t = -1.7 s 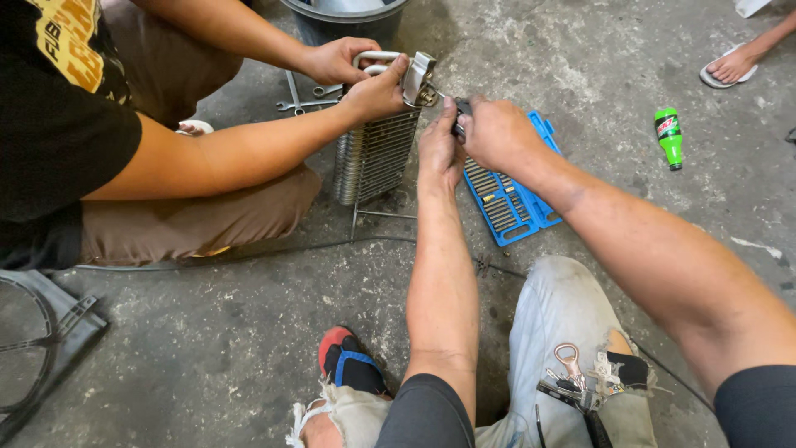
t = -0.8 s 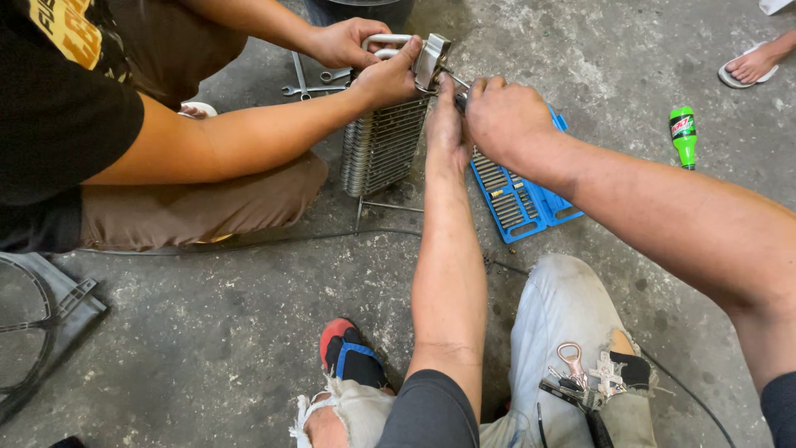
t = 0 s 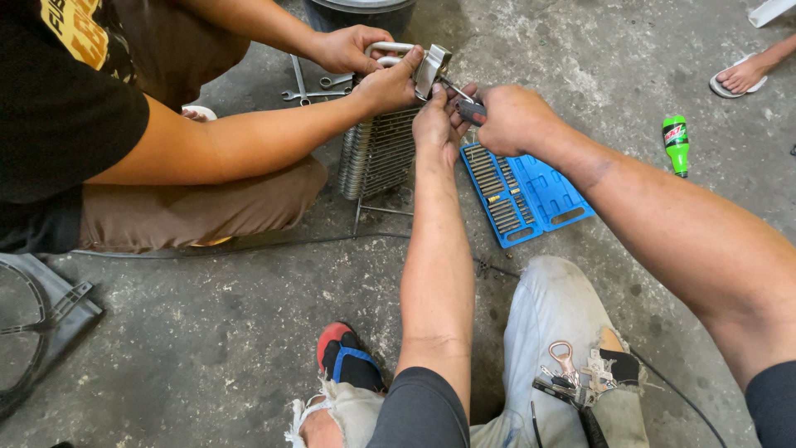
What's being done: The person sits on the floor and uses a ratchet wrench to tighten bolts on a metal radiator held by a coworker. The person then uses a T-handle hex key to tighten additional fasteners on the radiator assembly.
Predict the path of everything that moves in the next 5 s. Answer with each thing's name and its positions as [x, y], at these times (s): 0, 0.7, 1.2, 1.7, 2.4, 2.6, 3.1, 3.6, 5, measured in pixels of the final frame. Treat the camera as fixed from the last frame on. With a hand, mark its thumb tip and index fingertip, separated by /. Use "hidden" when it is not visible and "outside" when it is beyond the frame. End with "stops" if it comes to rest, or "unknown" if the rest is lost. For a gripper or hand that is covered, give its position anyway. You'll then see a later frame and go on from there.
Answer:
folding hex key set: [469, 109] [470, 108] [475, 172] [518, 279] [526, 290] stops
forked metal plate: [480, 265] [480, 265] [480, 265] [480, 265] [480, 265] [480, 265] [480, 265] [480, 265] [427, 237]
left hand: [437, 86]/[452, 90] [434, 86]/[453, 88] [438, 121]/[451, 133] [412, 211]/[407, 216] [429, 244]/[402, 230] [416, 274]/[380, 253] [392, 304]/[350, 283] [384, 292]/[339, 261] [390, 281]/[350, 249]
right hand: [490, 131]/[482, 108] [484, 139]/[471, 109] [490, 196]/[494, 173] [520, 287]/[528, 282] [467, 267]/[476, 260] [460, 264]/[464, 262] [443, 280]/[444, 275] [393, 201]/[392, 191] [416, 229]/[416, 231]

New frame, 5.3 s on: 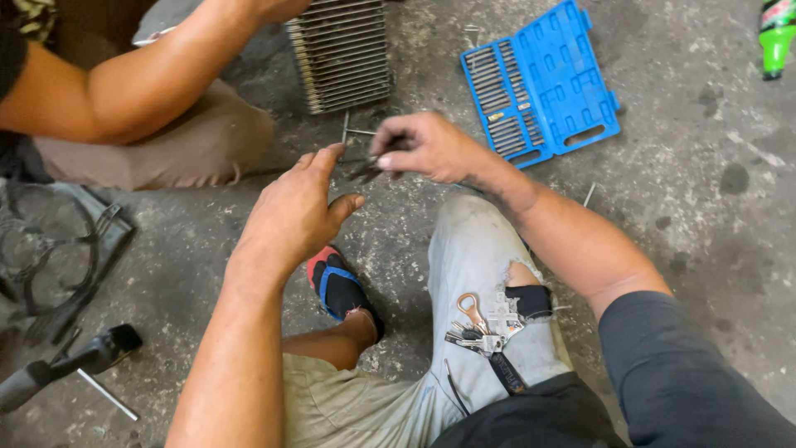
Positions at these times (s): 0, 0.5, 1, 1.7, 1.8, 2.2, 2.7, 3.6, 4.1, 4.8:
T-handle wrench: [358, 132] [358, 132] [358, 132] [358, 132] [358, 132] [358, 132] [358, 132] [369, 196] [320, 275] [347, 275]
forked metal plate: [364, 169] [312, 171] [278, 129] [173, 294] [187, 307] hidden hidden hidden hidden hidden
left hand: [358, 198]/[338, 153] [295, 207]/[291, 212] [271, 151]/[275, 149] [262, 120]/[272, 124] [265, 119]/[272, 124] [240, 109]/[255, 122] [344, 265]/[327, 226] [331, 270]/[310, 233] [359, 228]/[356, 209] [340, 234]/[341, 231]
right hand: [386, 164]/[379, 156] [462, 163]/[464, 163] [407, 169]/[406, 171] [431, 191]/[435, 190] [428, 209]/[434, 205] [422, 207]/[427, 201] [480, 145]/[481, 147] [414, 164]/[416, 156] [376, 224]/[365, 204] [391, 226]/[392, 222]

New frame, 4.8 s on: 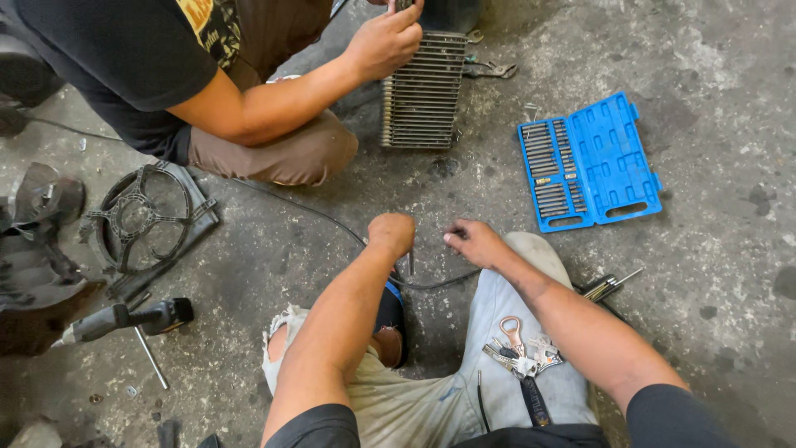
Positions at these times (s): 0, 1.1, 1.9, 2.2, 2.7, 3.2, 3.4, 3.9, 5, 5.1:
T-handle wrench: [412, 259] [473, 191] [475, 193] [480, 193] stops
left hand: [403, 235]/[404, 235] [429, 198]/[425, 191] [436, 197]/[430, 190] [441, 195]/[437, 188] stops
right hand: [448, 238]/[448, 236] [492, 195]/[492, 196] [501, 197]/[499, 197] [508, 197]/[507, 198] stops

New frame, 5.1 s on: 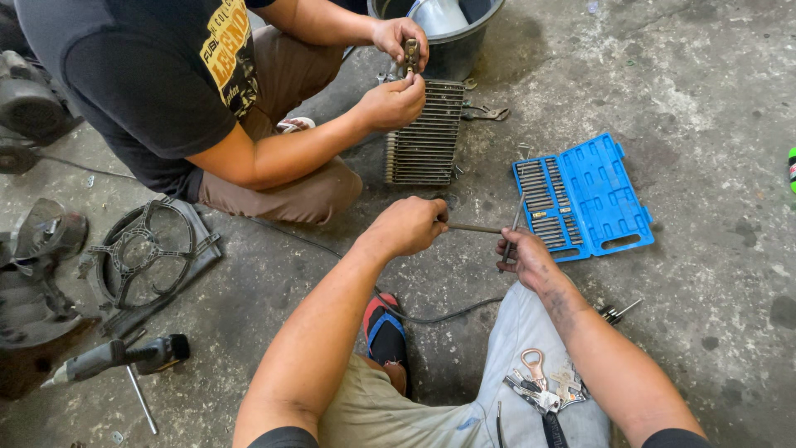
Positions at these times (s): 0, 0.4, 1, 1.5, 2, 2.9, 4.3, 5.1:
T-handle wrench: [479, 228] [479, 227] [476, 226] [474, 229] [473, 230] [479, 206] [499, 121] [519, 127]
left hand: [445, 229]/[440, 223] [445, 228]/[441, 221] [435, 222]/[427, 214] [434, 226]/[425, 219] [434, 227]/[426, 220] [432, 172]/[426, 179] [477, 109]/[502, 98] [504, 106]/[516, 110]
right hand: [505, 231]/[504, 233] [506, 230]/[504, 233] [507, 230]/[507, 233] [505, 231]/[505, 233] [504, 230]/[503, 233] [523, 221]/[515, 222] [529, 144]/[534, 116] [605, 171]/[592, 122]

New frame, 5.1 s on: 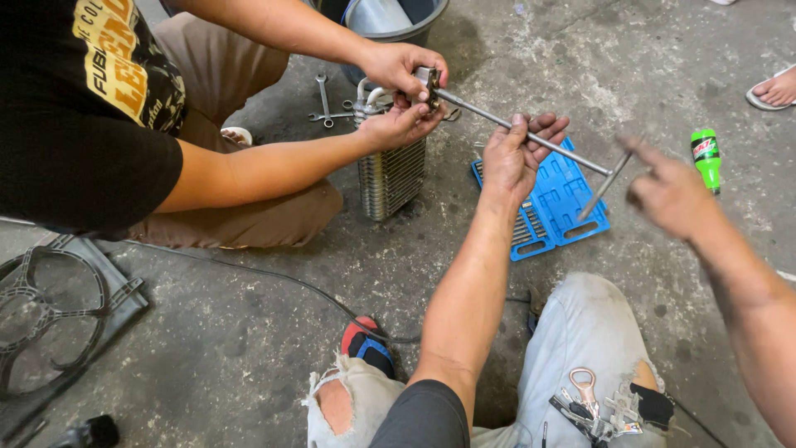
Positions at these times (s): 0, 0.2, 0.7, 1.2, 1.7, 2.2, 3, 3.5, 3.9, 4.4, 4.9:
T-handle wrench: [537, 139] [537, 140] [544, 140] [546, 155] [550, 149] [554, 151] [559, 154] [545, 170] [545, 155] stops
left hand: [518, 117]/[530, 121] [516, 115]/[530, 120] [516, 123]/[527, 128] [533, 139]/[542, 123] [541, 130]/[547, 128] [543, 139]/[548, 129] [531, 140]/[540, 132] [519, 141]/[524, 135] [510, 124]/[514, 126] [509, 132]/[508, 118] [510, 128]/[510, 128]
right hand: [633, 187]/[615, 140] [604, 245]/[578, 209] [633, 200]/[612, 169] [611, 179]/[592, 199] [588, 262]/[569, 265] [629, 277]/[608, 279] [640, 228]/[620, 197] [714, 178]/[732, 168] [696, 209]/[710, 199] [680, 214]/[688, 201] [629, 212]/[608, 181]

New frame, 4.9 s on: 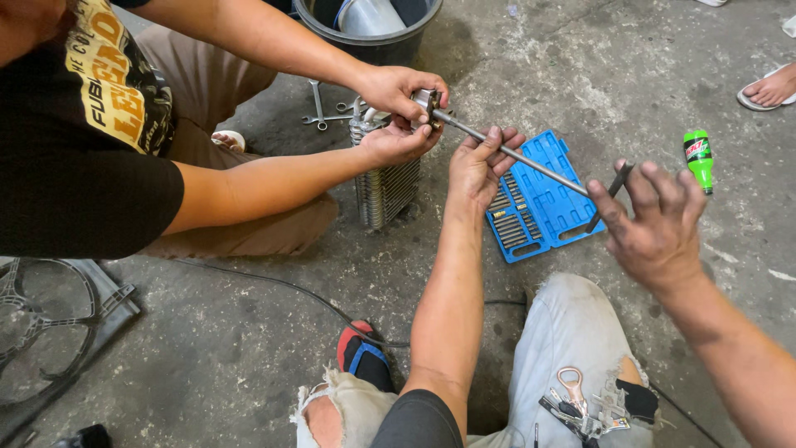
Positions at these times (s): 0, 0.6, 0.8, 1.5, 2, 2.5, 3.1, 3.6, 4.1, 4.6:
T-handle wrench: [529, 163] [521, 153] [519, 149] [507, 161] [512, 166] [510, 171] [553, 186] [512, 262] [472, 252] [472, 252]
left hand: [495, 130]/[495, 130] [482, 128]/[494, 120] [482, 125]/[493, 117] [482, 131]/[490, 125] [481, 130]/[489, 124] [477, 130]/[485, 123] [486, 148]/[500, 156] [452, 206]/[451, 213] [397, 222]/[397, 226] [388, 222]/[391, 227]
right hand: [616, 213]/[593, 185] [577, 202]/[597, 171] [582, 178]/[585, 155] [555, 190]/[549, 196] [555, 185]/[540, 199] [558, 179]/[546, 217] [600, 204]/[588, 222] [527, 264]/[520, 276] [460, 180]/[475, 168] [429, 189]/[441, 159]

